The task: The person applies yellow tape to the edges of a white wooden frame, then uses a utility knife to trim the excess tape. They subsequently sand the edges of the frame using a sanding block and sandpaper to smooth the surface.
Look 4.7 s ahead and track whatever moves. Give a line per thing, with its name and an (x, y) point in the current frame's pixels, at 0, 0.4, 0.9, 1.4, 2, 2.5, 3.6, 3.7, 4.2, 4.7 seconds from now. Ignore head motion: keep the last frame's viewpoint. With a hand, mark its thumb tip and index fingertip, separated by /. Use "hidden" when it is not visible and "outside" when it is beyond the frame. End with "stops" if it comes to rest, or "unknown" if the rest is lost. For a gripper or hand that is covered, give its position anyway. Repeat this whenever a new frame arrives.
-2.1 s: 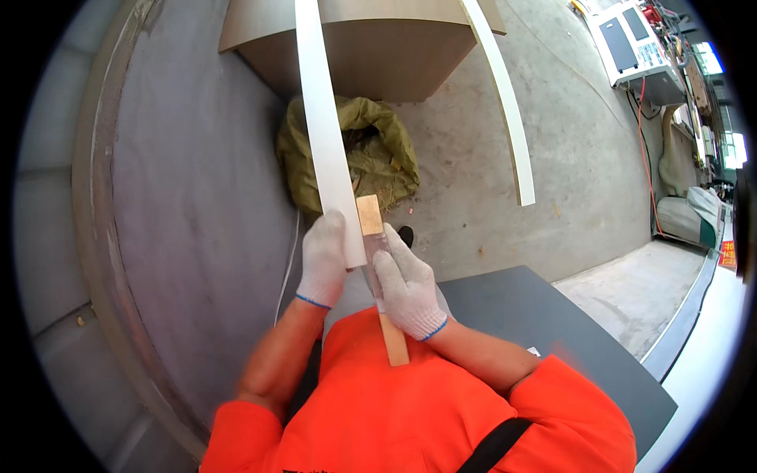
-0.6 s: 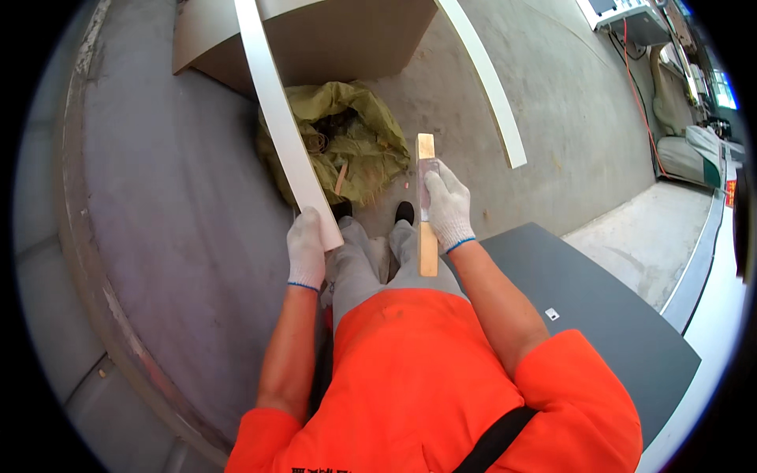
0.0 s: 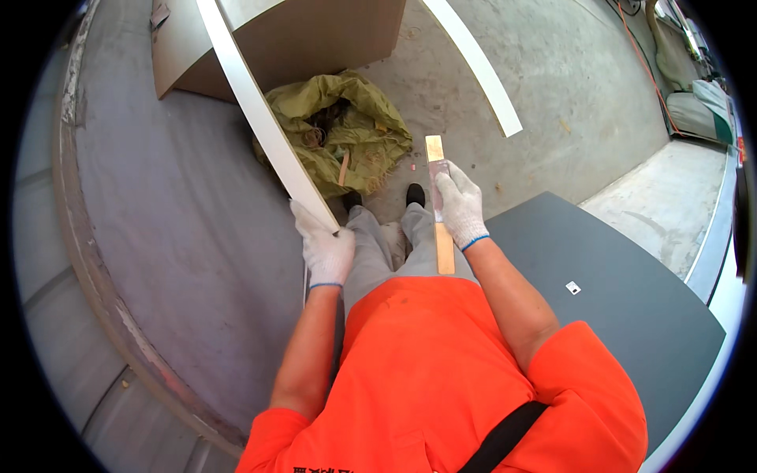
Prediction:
wooden sanding block with sandpaper: (440, 205) (451, 205) (457, 207) (494, 172) (529, 74) (430, 19) (455, 142) (453, 125) (448, 140) (444, 152)
left hand: (338, 229)/(292, 206) (339, 217)/(292, 205) (338, 225)/(286, 201) (332, 210)/(305, 195) (292, 222)/(271, 221) (480, 156)/(472, 161) (469, 137)/(464, 136) (468, 140)/(463, 137) (462, 141)/(457, 137) (460, 146)/(455, 142)
right hand: (443, 174)/(440, 163) (452, 174)/(444, 167) (459, 177)/(452, 169) (501, 143)/(501, 131) (522, 43)/(504, 35) (403, 3)/(383, 22) (461, 159)/(456, 163) (460, 157)/(455, 158) (456, 160)/(456, 168) (444, 157)/(441, 175)

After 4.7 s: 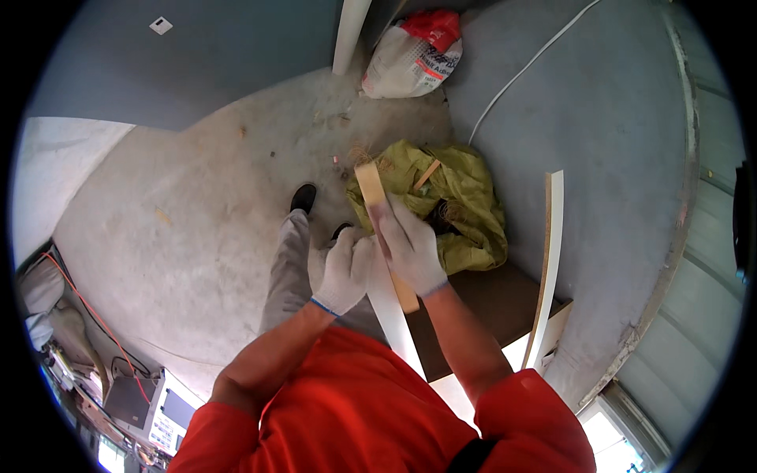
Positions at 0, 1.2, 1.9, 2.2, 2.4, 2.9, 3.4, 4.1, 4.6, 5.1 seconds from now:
wooden sanding block with sandpaper: (387, 238) (395, 238) (391, 224) (392, 228) (406, 260) (396, 242) (439, 328) (429, 303) (405, 261) (411, 263)
left hand: (364, 243)/(367, 244) (371, 238)/(373, 236) (370, 235)/(372, 234) (369, 235)/(371, 234) (371, 235)/(374, 235) (368, 238)/(373, 238) (360, 241)/(372, 225) (343, 215)/(353, 219) (357, 232)/(364, 234) (368, 236)/(372, 254)
right hand: (389, 234)/(386, 205) (399, 238)/(401, 207) (397, 228)/(397, 201) (396, 225)/(395, 199) (403, 245)/(404, 221) (398, 236)/(400, 212) (450, 318)/(450, 300) (428, 299)/(435, 274) (403, 254)/(405, 247) (406, 252)/(405, 234)

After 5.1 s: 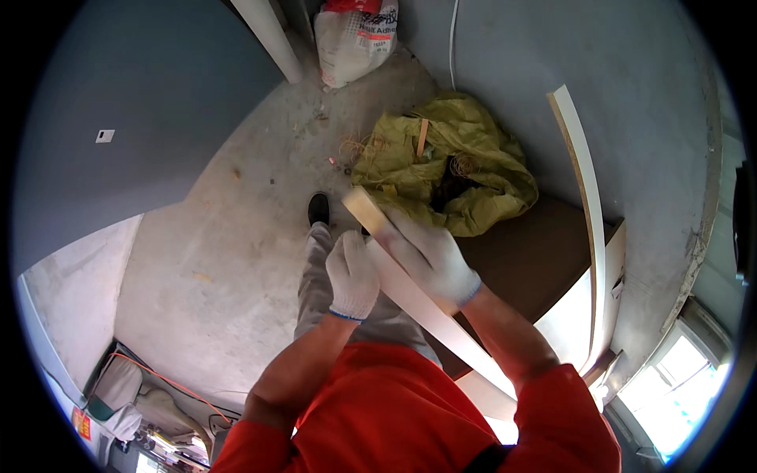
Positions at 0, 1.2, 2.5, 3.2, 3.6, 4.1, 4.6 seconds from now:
wooden sanding block with sandpaper: (402, 250) (411, 255) (511, 330) (450, 420) (439, 440) (425, 459) (435, 466)
left hand: (351, 235)/(366, 251) (366, 234)/(377, 249) (369, 242)/(364, 220) (410, 299)/(428, 285) (366, 241)/(381, 228) (431, 386)/(435, 375) (433, 452)/(430, 450)
right hand: (392, 240)/(384, 221) (404, 237)/(399, 232) (516, 316)/(510, 298) (456, 409)/(469, 391) (446, 431)/(463, 416) (433, 450)/(444, 440) (419, 470)/(432, 467)

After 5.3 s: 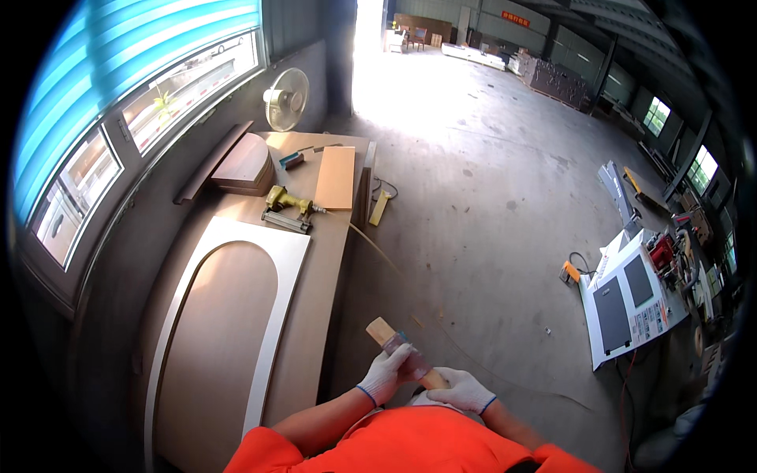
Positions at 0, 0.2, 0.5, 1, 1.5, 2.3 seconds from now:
wooden sanding block with sandpaper: (407, 356) (413, 313) (416, 255) (415, 193) (403, 158) (366, 150)
left hand: (407, 347)/(412, 348) (414, 312)/(419, 314) (420, 258)/(421, 260) (362, 220)/(344, 209) (346, 215)/(332, 205) (345, 217)/(332, 205)
right hand: (431, 395)/(429, 376) (435, 352)/(431, 341) (427, 283)/(424, 277) (417, 213)/(419, 214) (403, 171)/(407, 172) (377, 149)/(383, 150)

